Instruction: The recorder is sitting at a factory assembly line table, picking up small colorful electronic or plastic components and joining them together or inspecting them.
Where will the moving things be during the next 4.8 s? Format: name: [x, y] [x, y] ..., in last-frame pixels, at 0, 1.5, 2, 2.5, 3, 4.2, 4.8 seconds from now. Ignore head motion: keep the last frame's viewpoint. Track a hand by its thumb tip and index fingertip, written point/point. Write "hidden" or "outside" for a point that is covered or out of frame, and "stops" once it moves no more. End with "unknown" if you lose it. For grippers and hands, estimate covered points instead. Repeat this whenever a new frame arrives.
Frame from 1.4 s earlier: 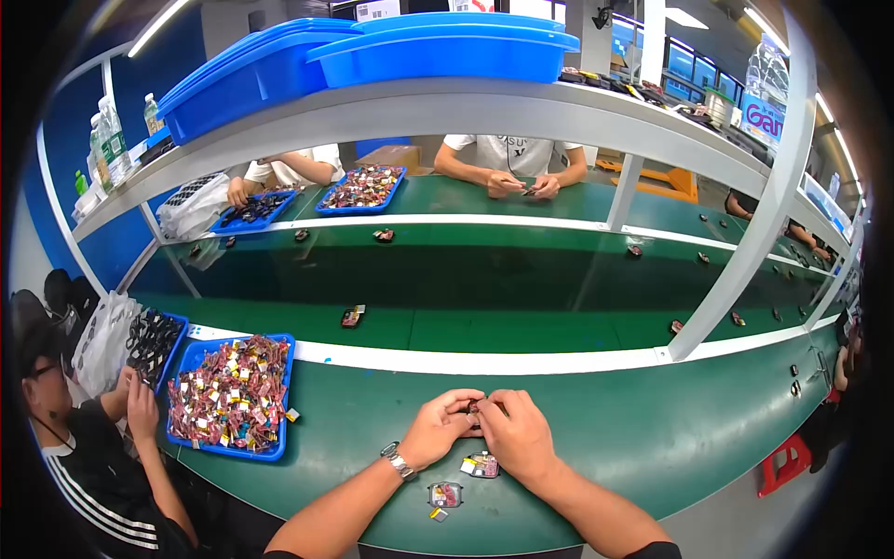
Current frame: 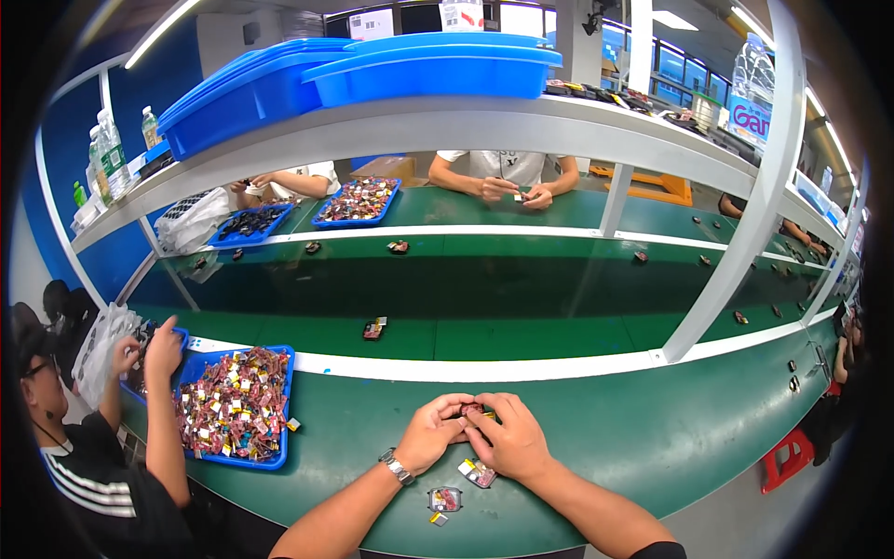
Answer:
black watch case with circuit board and battery: [475, 412] [559, 329] stops
black watch case with circuit board and battery: [373, 330] [384, 334] [391, 434] [445, 409] [442, 411] [447, 417] [453, 412]
left hand: [464, 420]/[474, 399] [425, 374]/[418, 375] [464, 401]/[477, 414] [452, 407]/[465, 390] [464, 416]/[473, 397] stops
right hand: [476, 427]/[474, 413] [410, 332]/[431, 308] [478, 444]/[471, 409] [484, 423]/[483, 398] [477, 422]/[468, 407] [479, 430]/[477, 423] [473, 427]/[471, 416]

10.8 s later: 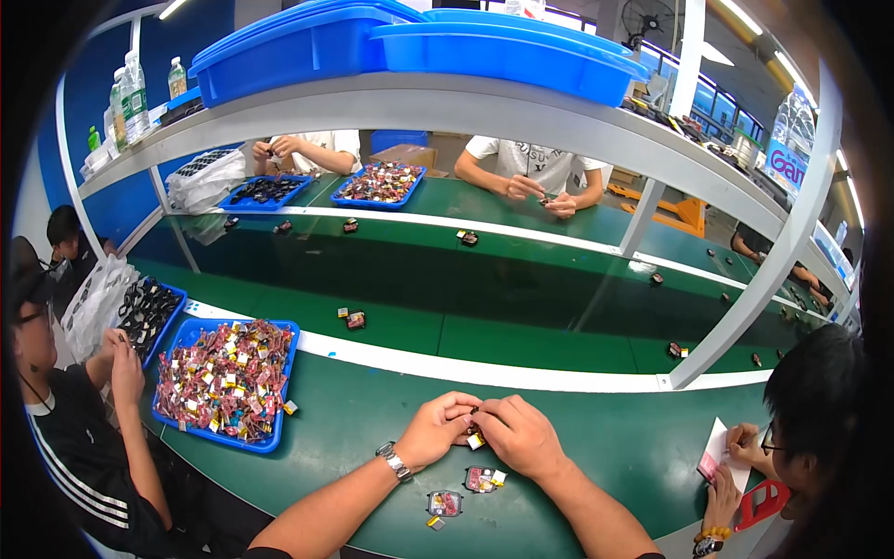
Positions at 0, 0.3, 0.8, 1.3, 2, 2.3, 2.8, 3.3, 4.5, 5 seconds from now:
black watch case with circuit board and battery: [474, 425] [472, 425] [474, 422] [476, 418] [474, 421] [471, 413] [531, 336] [570, 340] stops
black watch case with circuit board and battery: [356, 320] [356, 320] [356, 320] [356, 320] [356, 320] [356, 320] [356, 320] [394, 333] [479, 426] [484, 430]
left hand: [471, 417]/[481, 406] [471, 416]/[479, 404] [470, 414]/[478, 403] [465, 416]/[475, 405] [461, 418]/[471, 406] [458, 413]/[467, 399] [454, 396]/[457, 391] [438, 381]/[441, 379] [470, 425]/[483, 408] [471, 434]/[485, 409]
right hand: [485, 426]/[481, 417] [492, 428]/[483, 417] [493, 428]/[487, 417] [486, 425]/[485, 418] [479, 426]/[481, 421] [465, 430]/[473, 412] [523, 342]/[534, 322] [421, 338]/[444, 310] [479, 438]/[479, 428] [479, 436]/[480, 430]

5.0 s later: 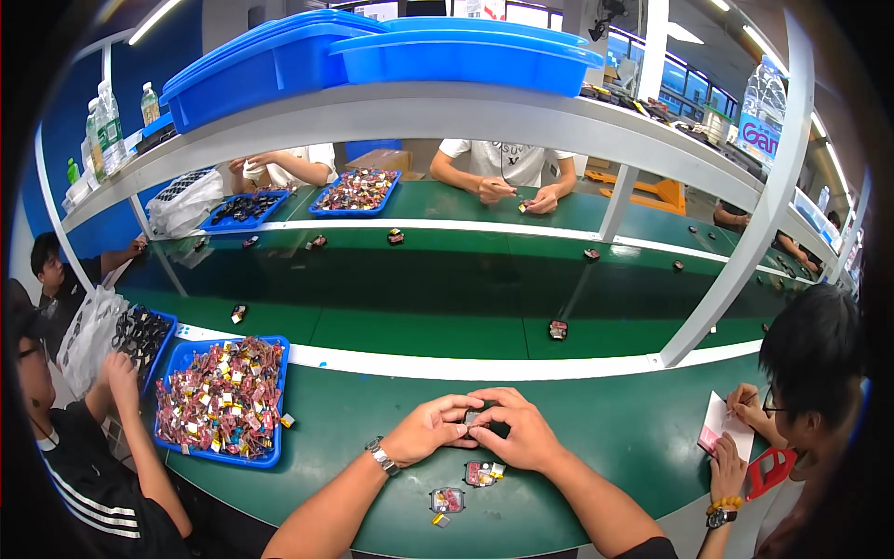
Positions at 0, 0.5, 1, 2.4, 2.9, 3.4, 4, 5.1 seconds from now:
left hand: [468, 430]/[479, 404] [467, 426]/[479, 408] [461, 416]/[473, 405] [457, 415]/[467, 402] [456, 417]/[465, 404] [457, 409]/[465, 397] stops
right hand: [476, 431]/[476, 425] [477, 437]/[477, 431] [471, 428]/[471, 420] [471, 428]/[466, 415] [471, 428]/[469, 418] [472, 425]/[469, 408] [479, 420]/[478, 409] [476, 409]/[475, 399]

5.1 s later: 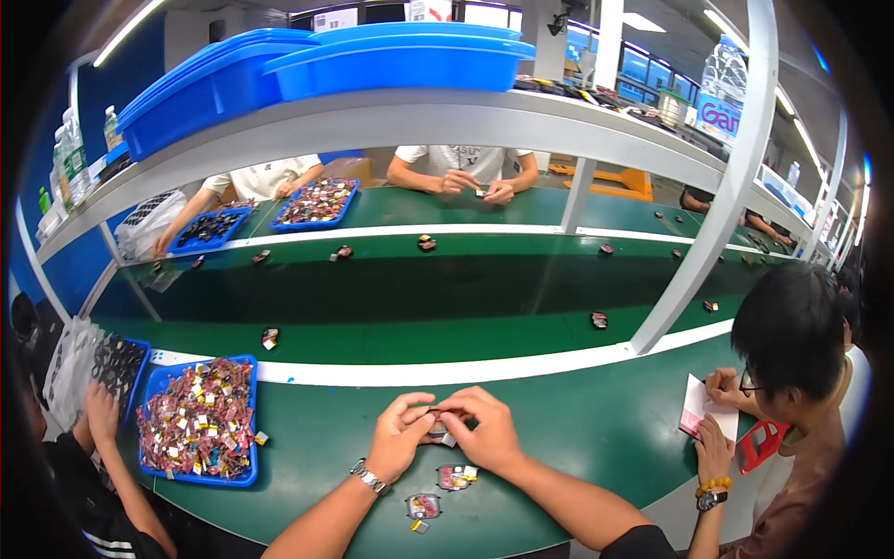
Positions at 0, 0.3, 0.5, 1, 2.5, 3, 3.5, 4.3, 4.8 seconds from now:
black watch case with circuit board and battery: [437, 422] [492, 334] [493, 324] [533, 324] stops
black watch case with circuit board and battery: [270, 337] [270, 337] [270, 337] [270, 337] [431, 427] [436, 433] [441, 422] stops
left hand: [429, 415]/[432, 402] [427, 404]/[431, 399] [424, 400]/[427, 399] [454, 420]/[451, 410] [432, 415]/[442, 406] [436, 431]/[445, 406] [433, 428]/[442, 402] stops
right hand: [445, 413]/[443, 403] [491, 327]/[493, 324] [492, 316]/[496, 307] [305, 339]/[313, 311] [457, 418]/[455, 410] [456, 428]/[451, 422] [453, 431]/[447, 420] [450, 441]/[448, 433] [447, 432]/[443, 421]

